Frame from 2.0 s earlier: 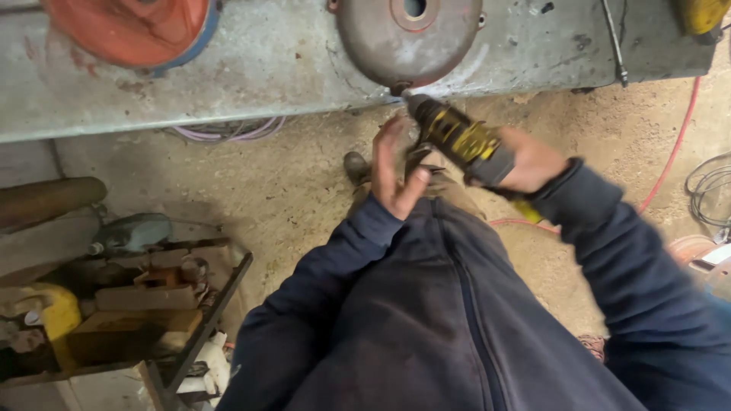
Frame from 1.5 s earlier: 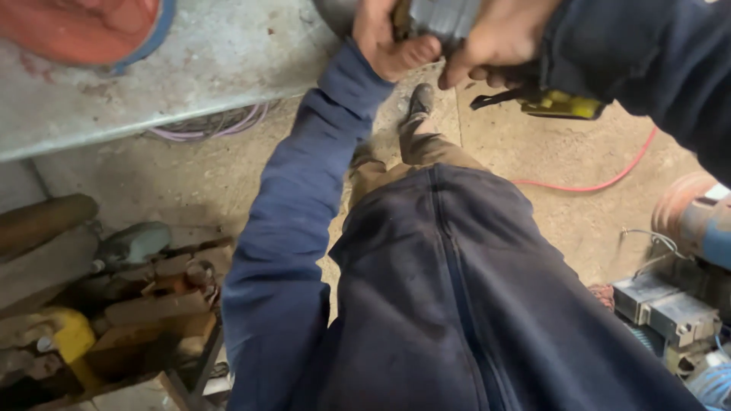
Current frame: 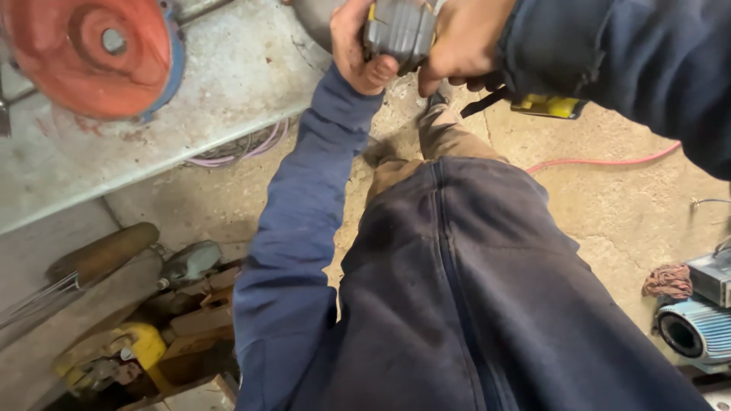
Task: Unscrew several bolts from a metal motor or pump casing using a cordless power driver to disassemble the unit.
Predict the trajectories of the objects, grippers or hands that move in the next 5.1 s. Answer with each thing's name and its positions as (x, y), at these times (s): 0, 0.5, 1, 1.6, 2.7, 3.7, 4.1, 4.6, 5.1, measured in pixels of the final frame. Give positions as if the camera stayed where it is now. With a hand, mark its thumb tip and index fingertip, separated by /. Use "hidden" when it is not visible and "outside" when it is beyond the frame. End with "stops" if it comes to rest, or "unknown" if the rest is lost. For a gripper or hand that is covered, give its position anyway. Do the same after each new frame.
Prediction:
yellow and black cordless drill: (400, 32) (470, 136) (465, 129) (470, 119) (476, 120) (473, 123) (473, 123) (461, 133) (456, 127)
left hand: (395, 70)/outside (506, 190)/(508, 131) (518, 141)/(509, 105) (528, 144)/(523, 109) (530, 144)/(524, 104) (531, 143)/(522, 104) (529, 141)/(522, 102) (527, 149)/(517, 107) (511, 153)/(504, 113)
right hand: (419, 89)/(438, 73) (484, 175)/(471, 141) (489, 158)/(486, 141) (482, 156)/(475, 135) (486, 146)/(486, 123) (482, 146)/(483, 121) (483, 147)/(484, 122) (478, 155)/(471, 127) (468, 153)/(474, 130)

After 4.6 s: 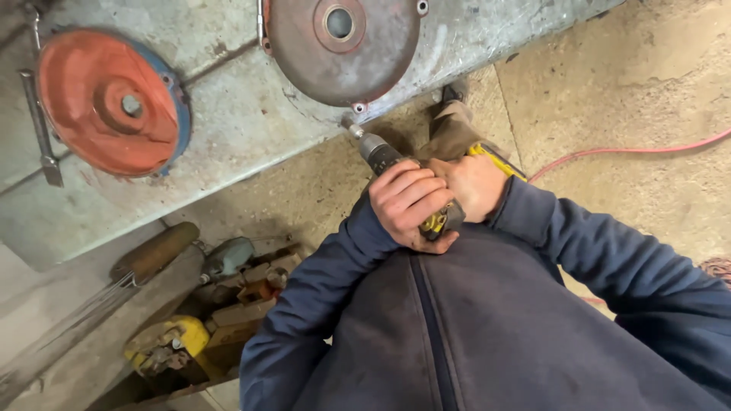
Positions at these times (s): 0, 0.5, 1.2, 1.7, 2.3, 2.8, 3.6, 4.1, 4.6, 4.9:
yellow and black cordless drill: (412, 194) (410, 186) (408, 187) (407, 180) (412, 174) (404, 170) stops
left hand: (460, 227)/(449, 189) (449, 226)/(441, 188) (445, 230)/(437, 197) (441, 222)/(434, 187) (440, 218)/(428, 191) (436, 219)/(424, 184) (429, 222)/(416, 192) (427, 217)/(411, 188) (433, 229)/(416, 200) (429, 217)/(411, 187)
right hand: (441, 204)/(436, 175) (432, 201)/(439, 178) (434, 200)/(437, 179) (436, 196)/(438, 172) (444, 190)/(436, 170) (439, 206)/(432, 182) (452, 202)/(443, 173) (443, 201)/(438, 179) (451, 195)/(444, 174) (441, 186)/(436, 171)

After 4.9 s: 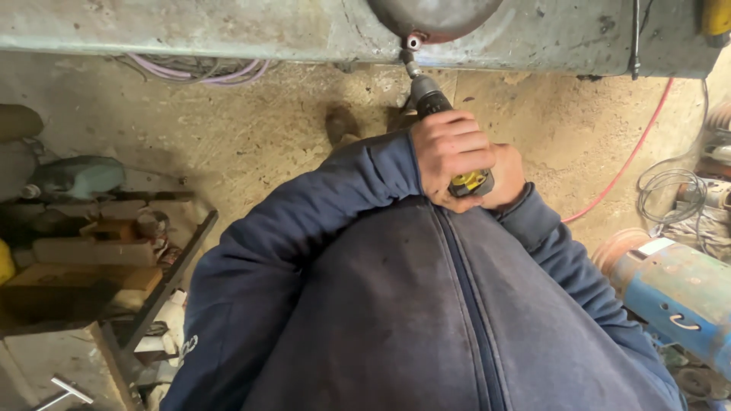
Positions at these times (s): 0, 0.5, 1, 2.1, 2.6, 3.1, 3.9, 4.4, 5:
yellow and black cordless drill: (450, 143) (450, 138) (448, 138) (454, 146) (454, 143) (455, 139) (470, 127) stops
left hand: (478, 197)/(486, 160) (478, 198)/(487, 160) (474, 198)/(485, 161) (479, 204)/(490, 170) (480, 205)/(491, 169) (485, 203)/(496, 160) (490, 184)/(499, 128) (479, 178)/(488, 130) (484, 175)/(490, 127)
right hand: (454, 179)/(457, 164) (452, 181)/(456, 162) (452, 176)/(454, 162) (455, 183)/(459, 167) (455, 179)/(459, 165) (458, 180)/(461, 163) (488, 178)/(489, 127) stops

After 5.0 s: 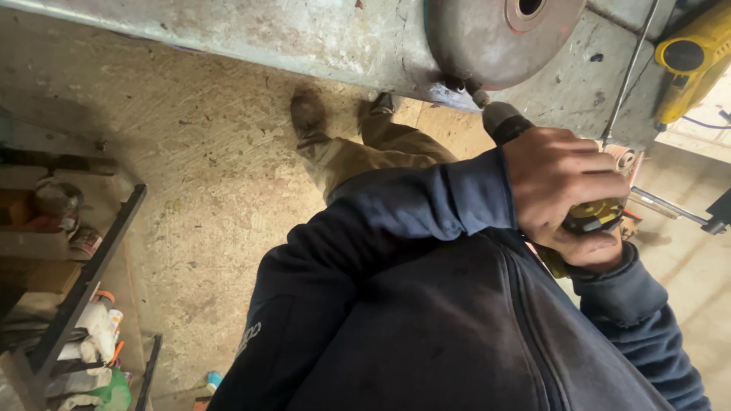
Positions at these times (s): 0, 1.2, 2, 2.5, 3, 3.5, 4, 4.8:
yellow and black cordless drill: (557, 177) (555, 173) (496, 250) (493, 266) (467, 221) (464, 211) (453, 211) (456, 212)
round grey metal motor end cover: (506, 17) (506, 17) hidden hidden (672, 206) stops
right hand: (540, 224)/(548, 179) (537, 221)/(548, 174) (490, 267)/(506, 235) (486, 280)/(501, 248) (483, 238)/(496, 207) (463, 219)/(473, 201) stops

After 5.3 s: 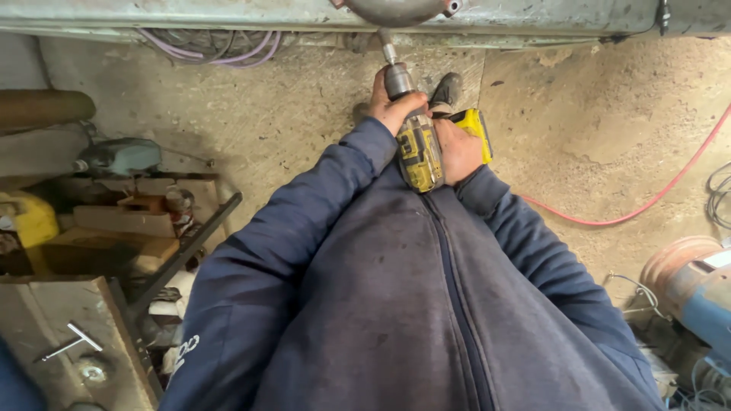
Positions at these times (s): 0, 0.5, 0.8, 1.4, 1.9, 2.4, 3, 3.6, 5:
yellow and black cordless drill: (417, 144) (416, 144) (414, 142) (411, 138) (408, 135) (409, 134) (408, 133) (407, 128) (360, 79)
left hand: (420, 97)/(403, 67) (421, 97)/(403, 68) (418, 94)/(395, 64) (411, 88)/(389, 58) (406, 86)/(382, 56) (408, 88)/(380, 53) (407, 84)/(379, 51) (403, 81)/(375, 47) (352, 42)/(388, 87)
right hand: (428, 141)/(429, 125) (428, 140)/(430, 128) (427, 137)/(426, 120) (421, 133)/(420, 113) (417, 132)/(418, 117) (420, 127)/(418, 112) (420, 125)/(420, 113) (416, 124)/(417, 109) (327, 97)/(335, 78)

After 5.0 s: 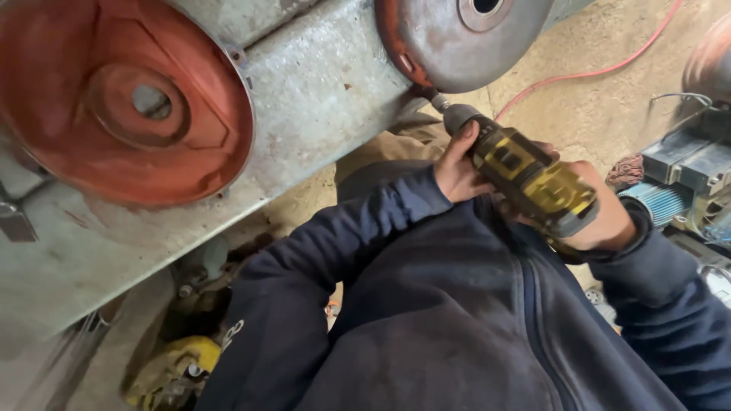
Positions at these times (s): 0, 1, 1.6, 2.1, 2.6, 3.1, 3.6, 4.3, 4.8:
yellow and black cordless drill: (523, 171) (501, 165) (507, 198) (480, 193) (490, 191) (482, 192) (477, 187) (476, 183) (482, 175)
left hand: (470, 124)/(529, 148) (461, 122)/(497, 140) (484, 135)/(530, 176) (461, 137)/(482, 159) (473, 136)/(503, 169) (460, 137)/(480, 156) (455, 130)/(477, 150) (456, 122)/(500, 151) (459, 114)/(509, 148)
right hand: (519, 216)/(513, 193) (496, 211)/(492, 190) (502, 223)/(503, 189) (484, 213)/(492, 179) (491, 210)/(496, 179) (488, 212)/(495, 183) (484, 208)/(494, 177) (480, 204)/(489, 176) (481, 198)/(489, 169)

